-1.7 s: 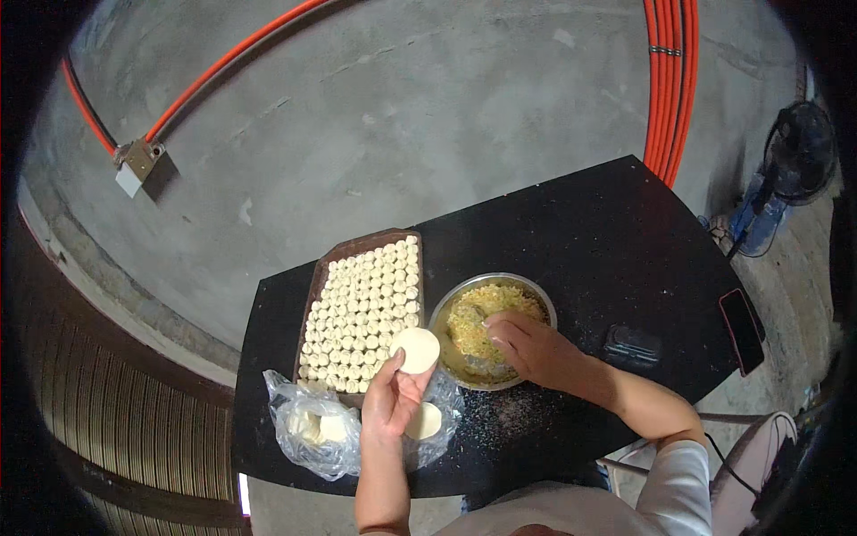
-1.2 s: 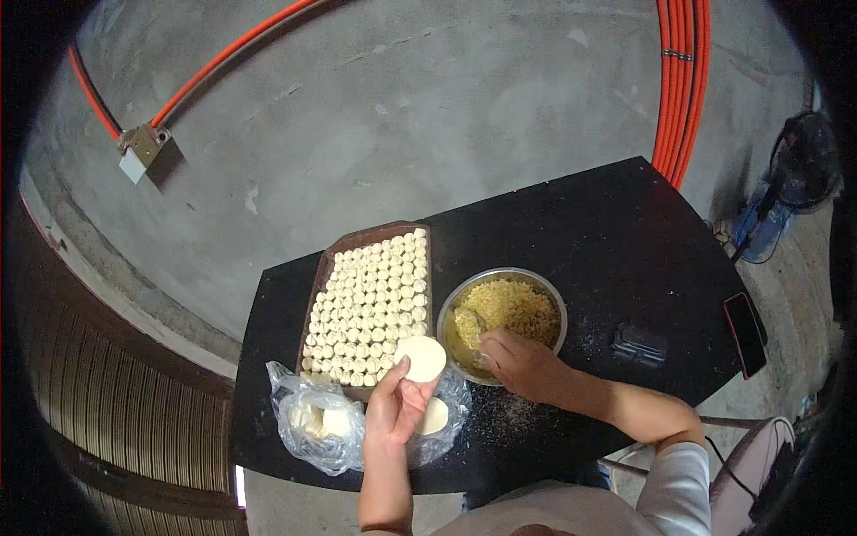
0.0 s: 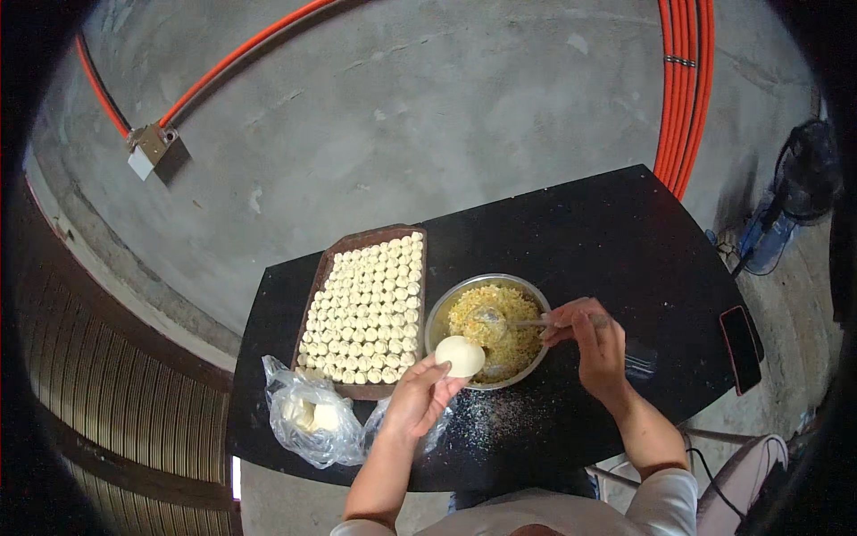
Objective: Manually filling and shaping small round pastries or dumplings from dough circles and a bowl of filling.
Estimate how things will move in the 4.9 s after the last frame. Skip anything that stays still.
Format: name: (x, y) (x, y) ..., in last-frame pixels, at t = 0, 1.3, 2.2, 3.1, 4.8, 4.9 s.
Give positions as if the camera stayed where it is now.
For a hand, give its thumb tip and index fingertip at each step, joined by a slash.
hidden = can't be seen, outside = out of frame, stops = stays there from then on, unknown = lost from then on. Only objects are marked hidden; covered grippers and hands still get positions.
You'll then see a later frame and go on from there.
metal spoon: (522, 322) (514, 356) (526, 335) (525, 346) (537, 336) (538, 338)
right hand: (582, 310)/(561, 320) (546, 378)/(544, 378) (572, 346)/(561, 349) (588, 345)/(573, 356) (566, 323)/(558, 329) (562, 323)/(554, 330)

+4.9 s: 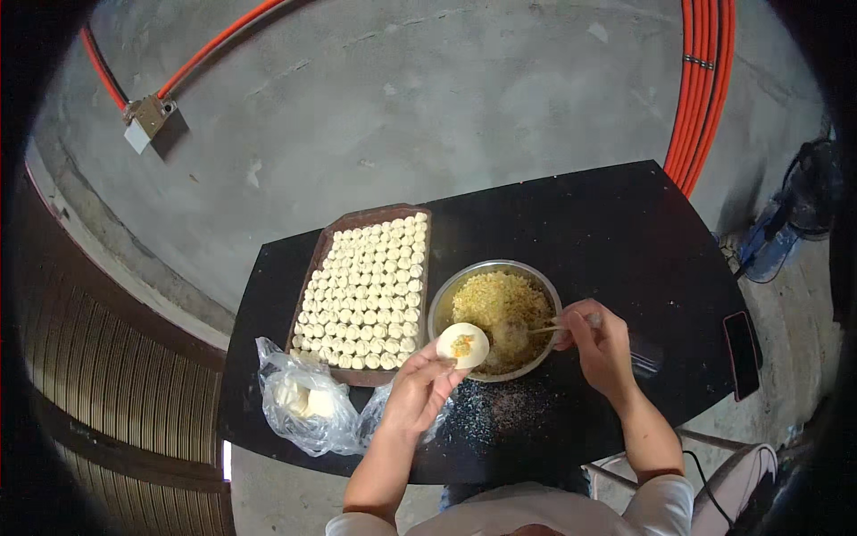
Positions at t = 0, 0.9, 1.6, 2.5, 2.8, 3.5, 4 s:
round dough wrapper: (463, 346) (474, 359) (475, 361) (478, 362) (477, 364) (444, 353) (434, 352)
metal spoon: (546, 330) (551, 322) (551, 322) (551, 322) (551, 322) (546, 329) (502, 342)
left hand: (447, 362)/(459, 336) (455, 372)/(470, 344) (465, 374)/(477, 344) (458, 360)/(476, 344) (464, 362)/(482, 346) (424, 351)/(439, 336) (414, 353)/(428, 335)
right hand: (573, 316)/(564, 322) (514, 364)/(515, 353) (511, 360)/(505, 352) (515, 371)/(505, 357) (509, 376)/(504, 366) (571, 319)/(576, 305) (519, 344)/(519, 336)

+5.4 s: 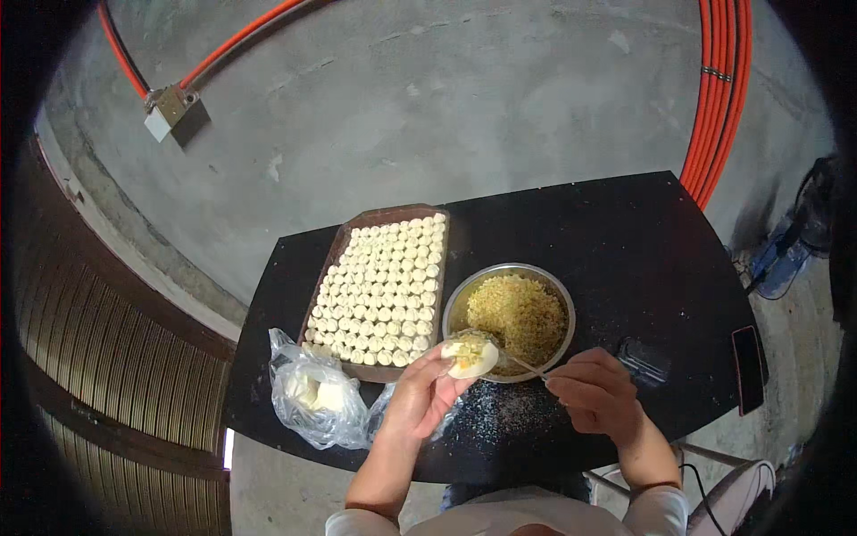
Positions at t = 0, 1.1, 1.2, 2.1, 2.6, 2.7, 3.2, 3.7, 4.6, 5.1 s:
round dough wrapper: (470, 358) (457, 349) (459, 349) (452, 349) (472, 360) (477, 362) (485, 363) (482, 361) (478, 357) (475, 357)
metal spoon: (517, 360) (540, 352) (540, 340) (539, 341) (559, 339) (527, 353) (528, 353) (529, 354) (530, 352) (514, 351)
left hand: (448, 359)/(464, 339) (432, 348)/(452, 337) (434, 345)/(456, 335) (443, 361)/(450, 337) (448, 382)/(463, 347) (454, 383)/(470, 348) (467, 382)/(484, 349) (462, 369)/(476, 348) (460, 363)/(471, 343) (455, 359)/(467, 343)
right hand: (557, 392)/(551, 387) (578, 375)/(580, 366) (578, 371)/(582, 362) (576, 350)/(576, 344) (592, 326)/(600, 309) (550, 362)/(552, 346) (513, 383)/(504, 378) (546, 359)/(544, 347) (555, 353)/(549, 335) (537, 361)/(522, 341)

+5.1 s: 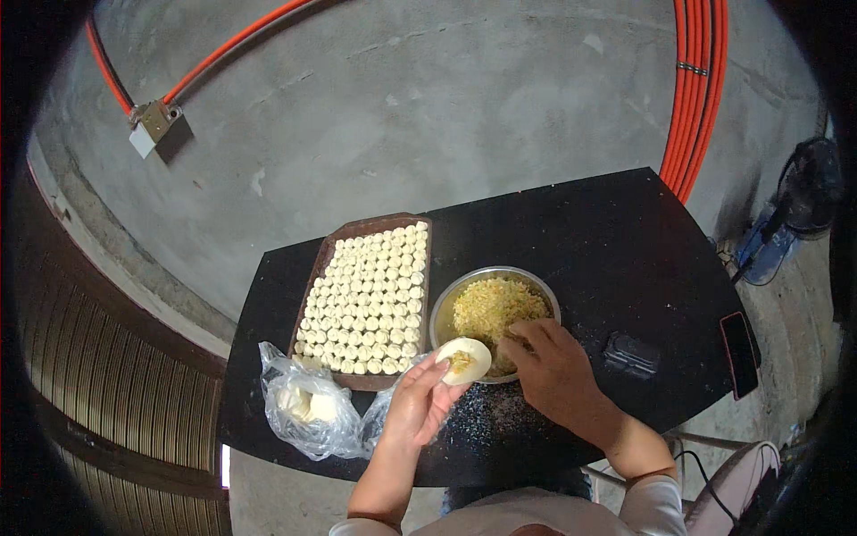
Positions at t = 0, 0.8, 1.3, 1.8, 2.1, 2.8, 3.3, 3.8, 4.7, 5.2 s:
round dough wrapper: (463, 360) (467, 365) (466, 365) (468, 365) (471, 364) (472, 369) (472, 366) (477, 370) stops
metal spoon: (501, 352) (557, 346) stops
left hand: (443, 363)/(454, 347) (462, 363)/(472, 349) (462, 364)/(467, 349) (467, 367)/(472, 351) (469, 368)/(475, 350) (474, 372)/(477, 360) (461, 372)/(471, 361) (472, 373)/(476, 361) stops
right hand: (525, 361)/(508, 341) (494, 376)/(495, 352) (495, 377)/(493, 366) (494, 373)/(499, 363) (498, 368)/(502, 359) (492, 372)/(496, 361) (495, 369)/(497, 359) (495, 376)/(498, 368) (498, 369)/(500, 362) (494, 374)/(495, 357)

